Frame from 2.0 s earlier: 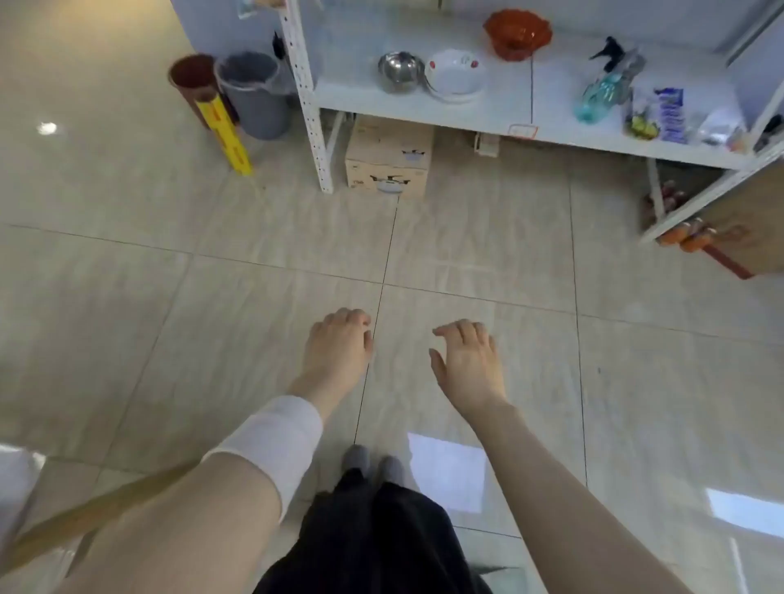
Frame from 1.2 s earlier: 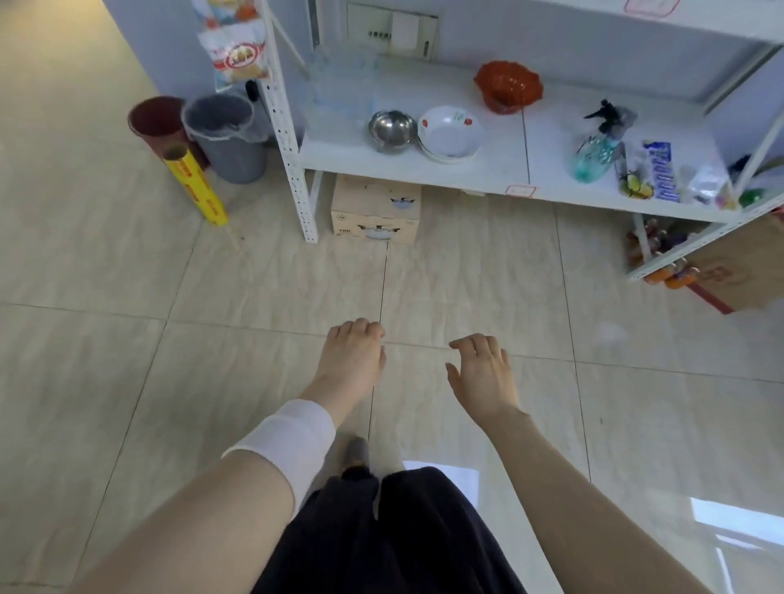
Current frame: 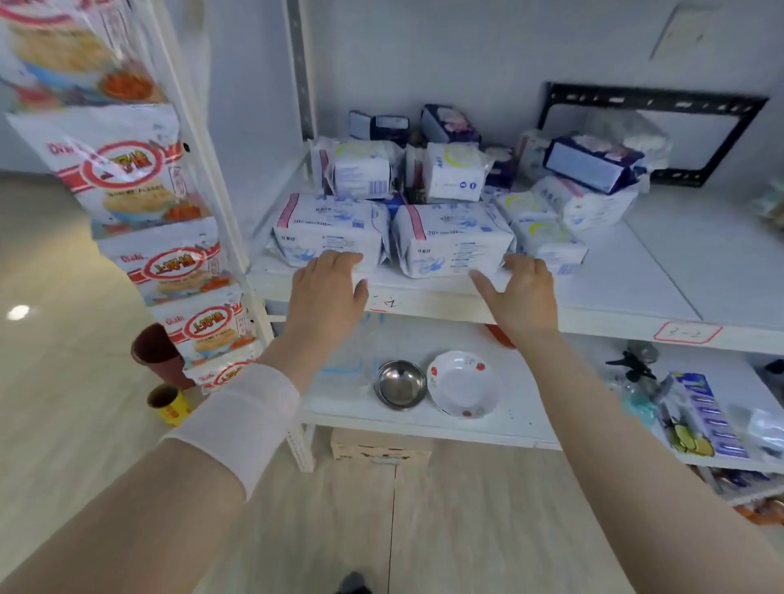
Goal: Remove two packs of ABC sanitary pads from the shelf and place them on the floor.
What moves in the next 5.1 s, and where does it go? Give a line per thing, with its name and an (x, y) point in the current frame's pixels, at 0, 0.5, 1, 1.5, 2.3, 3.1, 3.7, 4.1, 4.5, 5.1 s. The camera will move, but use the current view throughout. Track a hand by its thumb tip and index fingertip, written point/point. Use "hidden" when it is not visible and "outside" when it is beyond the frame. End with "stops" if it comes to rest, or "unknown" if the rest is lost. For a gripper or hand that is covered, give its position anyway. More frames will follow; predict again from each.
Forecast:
large white ABC pad pack with pink stripe: (331, 229) (331, 229) (332, 229) (335, 225) (329, 226) (317, 229) (330, 302) (332, 420) (296, 490) (323, 485)
large white ABC pad pack with pink stripe: (451, 238) (451, 238) (447, 237) (446, 239) (446, 232) (444, 286) (392, 448) outside outside (361, 578)
left hand: (360, 276)/(356, 248) (323, 207)/(285, 186) (325, 199)/(312, 232) (326, 196)/(322, 217) (314, 201)/(288, 207) (300, 204)/(269, 204) (305, 278)/(273, 269) (303, 402)/(286, 386) (277, 467)/(277, 447) (309, 469)/(307, 464)
right hand: (473, 271)/(506, 257) (464, 216)/(497, 206) (448, 218)/(482, 235) (448, 218)/(492, 224) (454, 218)/(462, 221) (469, 274)/(468, 265) (416, 436)/(427, 403) outside/(391, 552) outside (383, 557)/(384, 544)

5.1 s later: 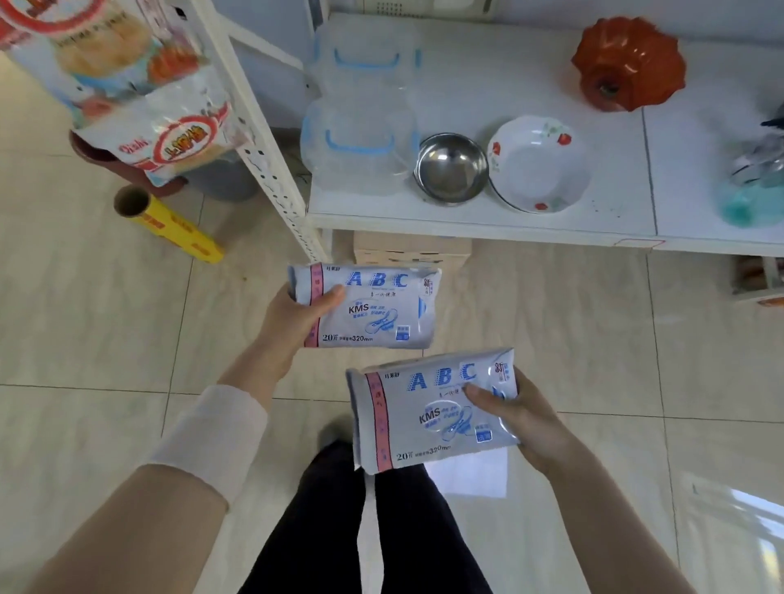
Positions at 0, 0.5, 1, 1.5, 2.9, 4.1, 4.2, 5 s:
large white ABC pad pack with pink stripe: (368, 306) (362, 301) (355, 300) (348, 301) (342, 290) stops
large white ABC pad pack with pink stripe: (435, 410) (400, 345) (392, 331) (414, 329) (401, 297) stops
left hand: (344, 288)/(340, 281) (351, 295)/(343, 285) (347, 295)/(340, 285) (339, 299)/(331, 290) (336, 299)/(329, 280) (327, 305)/(299, 282) (326, 307)/(300, 286) (393, 280)/(387, 250)
right hand: (465, 391)/(460, 373) (412, 338)/(417, 327) (400, 328)/(403, 318) (422, 330)/(423, 319) (411, 313)/(430, 288) (409, 311)/(438, 288) (409, 312)/(438, 292) (463, 292)/(499, 256)

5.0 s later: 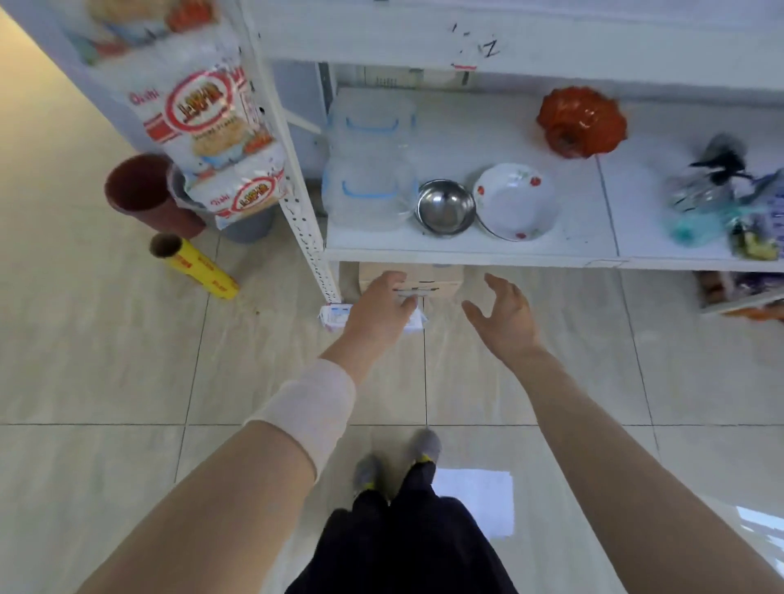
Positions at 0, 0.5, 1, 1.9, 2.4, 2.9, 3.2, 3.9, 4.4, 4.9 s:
small white and yellow ABC pad pack: hidden outside outside outside outside outside outside (751, 261) (631, 367) (523, 372)
small white and yellow ABC pad pack: hidden outside outside outside outside outside outside outside (661, 277) (535, 312)
left hand: (412, 291)/(404, 270) (575, 78)/(560, 40) outside outside outside outside outside outside/(728, 209) (643, 387)/(607, 330) (526, 385)/(505, 353)
right hand: (464, 299)/(488, 272) (632, 131)/(654, 99) outside outside outside outside outside outside (668, 281)/(670, 261) (539, 322)/(544, 299)

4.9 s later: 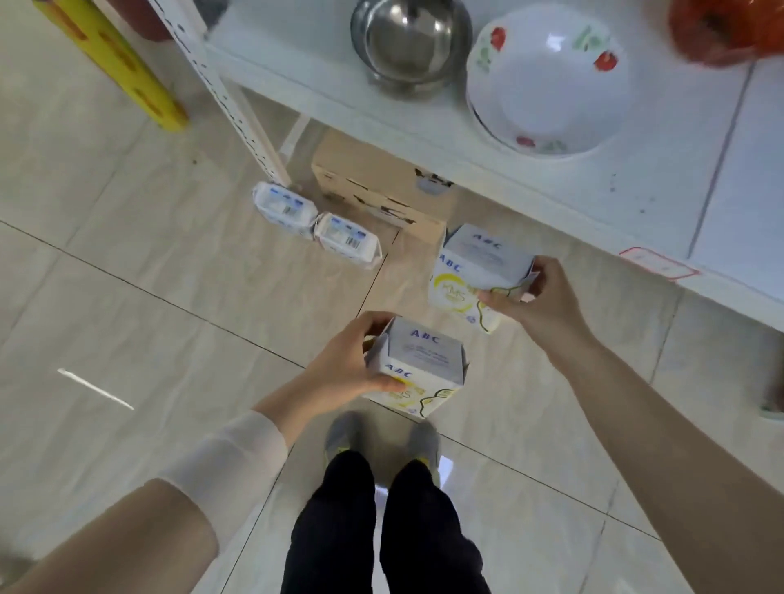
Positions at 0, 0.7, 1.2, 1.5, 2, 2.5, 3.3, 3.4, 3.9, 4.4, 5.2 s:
small white and yellow ABC pad pack: (416, 366) (391, 309) (394, 303) (393, 300) (391, 293) stops
small white and yellow ABC pad pack: (481, 277) (407, 272) (401, 270) stops
left hand: (400, 387)/(399, 322) (384, 321)/(382, 293) (385, 319)/(380, 283) (385, 311)/(380, 283) (384, 303)/(378, 275) (383, 303)/(377, 275) (372, 267)/(345, 229) (368, 218)/(332, 174) unknown
right hand: (478, 297)/(513, 264) (407, 287)/(421, 264) (409, 274)/(413, 257) (411, 271)/(413, 259) (409, 268)/(411, 256) (409, 268)/(413, 253) (457, 285)/(480, 246) (482, 254)/(510, 200) unknown

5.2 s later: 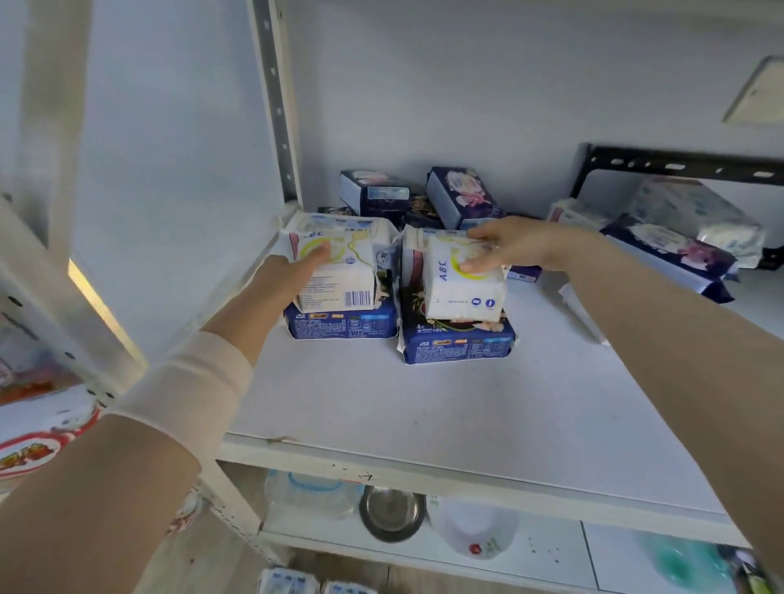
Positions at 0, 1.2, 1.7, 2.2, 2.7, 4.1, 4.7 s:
small white and yellow ABC pad pack: (334, 268) (361, 311) outside outside outside outside outside
small white and yellow ABC pad pack: (466, 277) (497, 301) (625, 450) outside outside outside outside
left hand: (329, 244)/(318, 273) (380, 321)/(365, 308) outside/(436, 532) outside outside outside outside
right hand: (457, 271)/(466, 237) (500, 293)/(482, 286) (629, 421)/(584, 414) outside outside outside outside

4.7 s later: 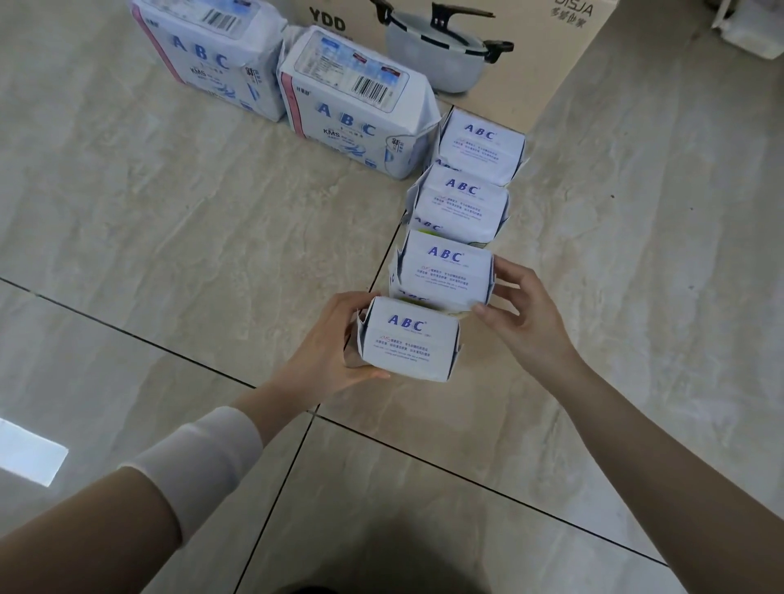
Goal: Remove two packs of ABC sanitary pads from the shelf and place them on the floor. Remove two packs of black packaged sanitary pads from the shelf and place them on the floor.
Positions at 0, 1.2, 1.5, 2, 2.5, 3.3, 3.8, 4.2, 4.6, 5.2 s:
small white and yellow ABC pad pack: (409, 339) (467, 310) stops
small white and yellow ABC pad pack: (445, 271) (472, 232) stops
left hand: (394, 371)/(380, 294) (386, 360)/(346, 256) unknown
right hand: (469, 304)/(487, 260) (535, 279)/(561, 252) unknown

